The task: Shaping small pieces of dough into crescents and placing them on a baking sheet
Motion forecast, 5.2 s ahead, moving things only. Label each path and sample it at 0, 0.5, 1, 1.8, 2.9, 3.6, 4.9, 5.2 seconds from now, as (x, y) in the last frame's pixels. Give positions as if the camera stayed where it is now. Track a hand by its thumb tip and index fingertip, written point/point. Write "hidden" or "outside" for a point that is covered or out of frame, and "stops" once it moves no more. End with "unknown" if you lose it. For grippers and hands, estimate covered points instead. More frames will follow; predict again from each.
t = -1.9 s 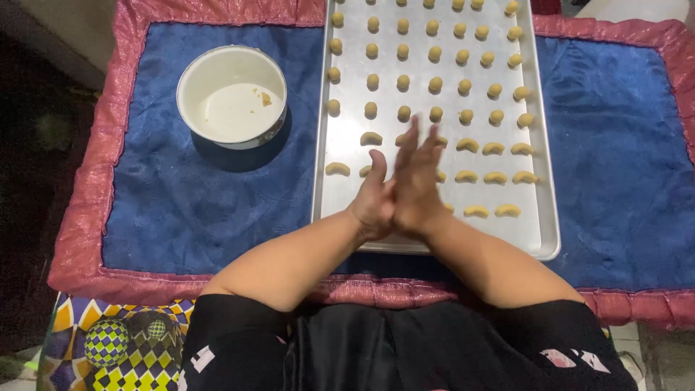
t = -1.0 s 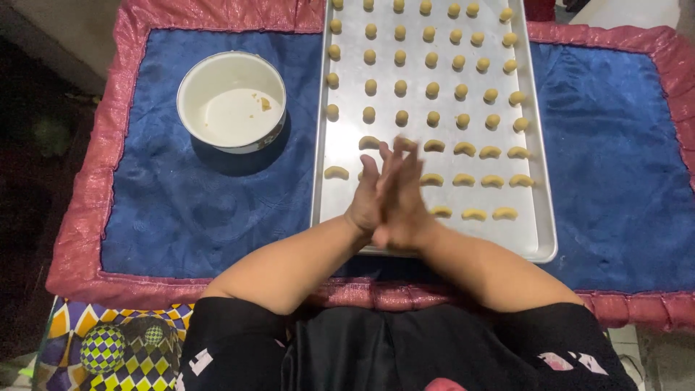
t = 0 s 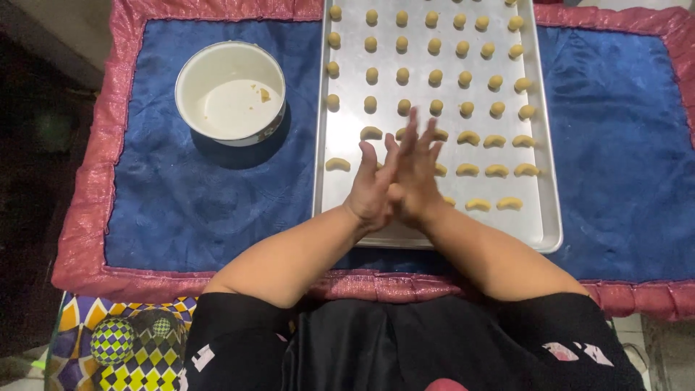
yellow dough piece: (394, 192) (395, 190) (374, 169) hidden (343, 137) hidden hidden hidden
left hand: (356, 150)/(402, 125) (345, 135)/(425, 129) (324, 125)/(376, 119) (391, 138)/(383, 116) (332, 99)/(332, 87) (357, 118)/(348, 109) (348, 144)/(360, 124) (345, 141)/(358, 127)
right hand: (386, 202)/(408, 123) (407, 179)/(428, 102) (369, 184)/(371, 158) (381, 173)/(387, 187) (353, 143)/(349, 133) (357, 142)/(361, 144) (424, 137)/(426, 122) (412, 147)/(409, 134)

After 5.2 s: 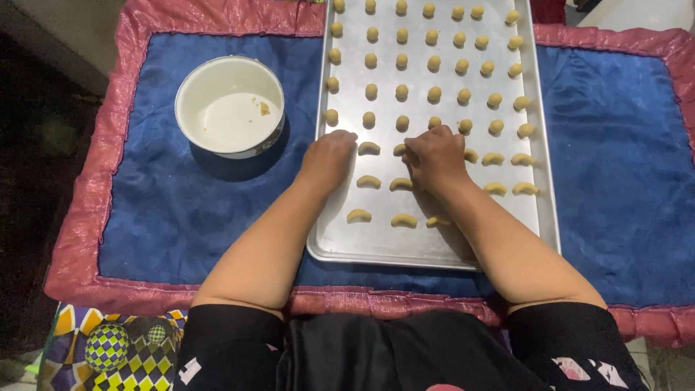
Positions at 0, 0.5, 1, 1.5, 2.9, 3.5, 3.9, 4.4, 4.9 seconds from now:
left hand: (343, 151)/(356, 138) (351, 149)/(354, 128) (352, 133)/(345, 114) (347, 129)/(342, 112) (339, 152)/(339, 142) (343, 152)/(343, 140) (354, 155)/(357, 139) (377, 162)/(378, 140) (352, 131)/(358, 117)
right hand: (409, 158)/(406, 145) (427, 153)/(427, 133) (447, 155)/(441, 142) (441, 159)/(440, 148) (380, 162)/(386, 143) (376, 155)/(374, 144) (377, 151)/(372, 145) (421, 148)/(425, 127) (410, 153)/(407, 143)

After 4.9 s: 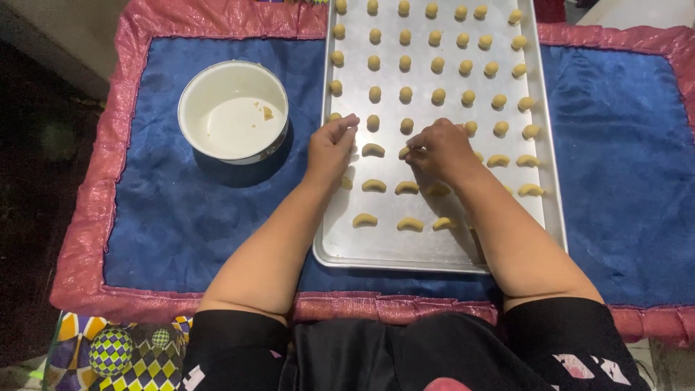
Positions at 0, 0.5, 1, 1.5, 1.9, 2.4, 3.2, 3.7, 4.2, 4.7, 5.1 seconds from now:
left hand: (353, 132)/(359, 118) (340, 128)/(341, 111) (343, 152)/(343, 140) (343, 151)/(342, 142) (341, 150)/(345, 136) (357, 156)/(375, 137) (356, 153)/(372, 133) (357, 151)/(372, 131) stops
right hand: (411, 154)/(409, 144) (422, 147)/(424, 127) (451, 156)/(447, 140) (449, 156)/(441, 143) (486, 150)/(484, 131) (482, 161)/(482, 143) (504, 160)/(504, 139) (503, 162)/(503, 150) (522, 161)/(525, 141) (529, 168)/(531, 152) (529, 164)/(529, 149)

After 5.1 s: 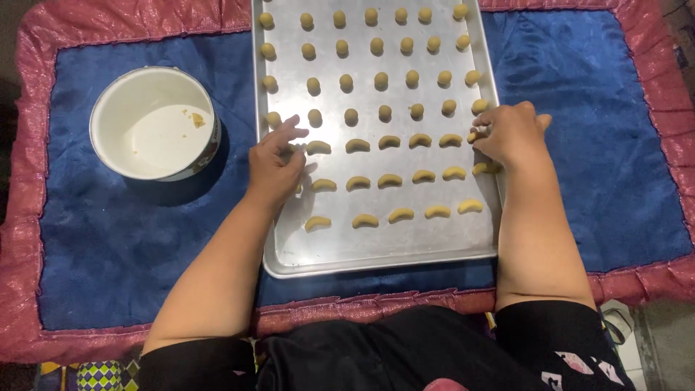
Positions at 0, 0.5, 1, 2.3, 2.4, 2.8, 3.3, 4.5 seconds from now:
yellow dough piece: (384, 113) (384, 113) (384, 113) (359, 168) (356, 173) hidden hidden hidden
left hand: (299, 154)/(308, 134) (299, 153)/(308, 135) (302, 156)/(312, 136) (335, 116)/(388, 134) (331, 130)/(374, 141) (288, 138)/(353, 142) (325, 143)/(365, 115) (329, 133)/(393, 145)
right hand: (479, 145)/(478, 129) (417, 144)/(413, 134) (399, 148)/(395, 129) (335, 173)/(337, 163) (346, 179)/(347, 151) (363, 174)/(351, 122) (332, 210)/(358, 120) (335, 167)/(376, 105)

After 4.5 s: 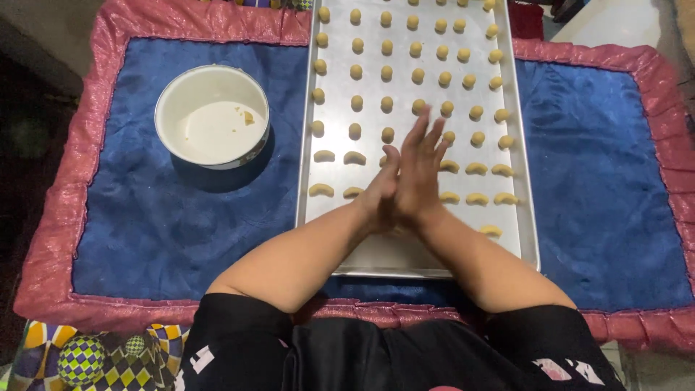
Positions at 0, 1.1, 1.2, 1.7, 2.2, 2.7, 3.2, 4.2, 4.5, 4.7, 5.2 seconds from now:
left hand: (373, 137)/(427, 157) (349, 129)/(415, 151) (354, 129)/(432, 157) (365, 136)/(415, 147) (372, 138)/(439, 171) (373, 136)/(441, 172) (381, 146)/(441, 166) (393, 143)/(425, 127) (364, 140)/(415, 143) (377, 145)/(414, 126) (373, 136)/(416, 137)
right hand: (378, 168)/(423, 117) (359, 224)/(393, 150) (382, 163)/(422, 120) (402, 161)/(434, 116) (411, 171)/(438, 111) (401, 174)/(438, 111) (396, 164)/(431, 116) (368, 235)/(391, 138) (394, 177)/(434, 111) (368, 248)/(397, 153) (358, 255)/(383, 164)

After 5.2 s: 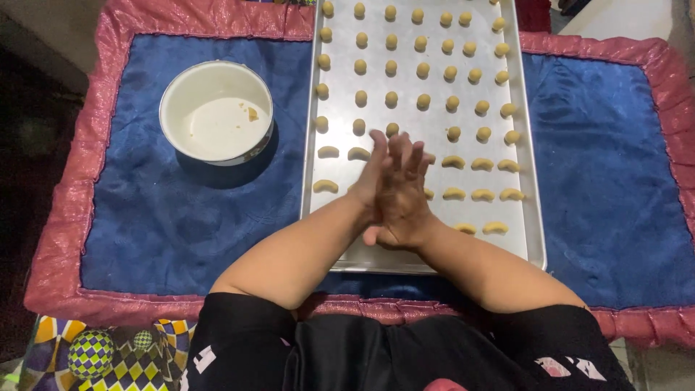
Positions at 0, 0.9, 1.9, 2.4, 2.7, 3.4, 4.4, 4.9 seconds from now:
yellow dough piece: hidden hidden hidden hidden hidden hidden (397, 187) (394, 173)
left hand: (374, 129)/(418, 130) (365, 134)/(422, 132) (358, 116)/(415, 125) (361, 121)/(430, 123) (396, 138)/(431, 121) (350, 130)/(415, 127) (395, 199)/(436, 117) (342, 119)/(416, 127)
right hand: (360, 250)/(384, 158) (361, 244)/(385, 152) (368, 240)/(386, 150) (370, 227)/(398, 137) (372, 232)/(393, 133) (393, 194)/(426, 115) (391, 200)/(424, 116) (438, 159)/(425, 113)

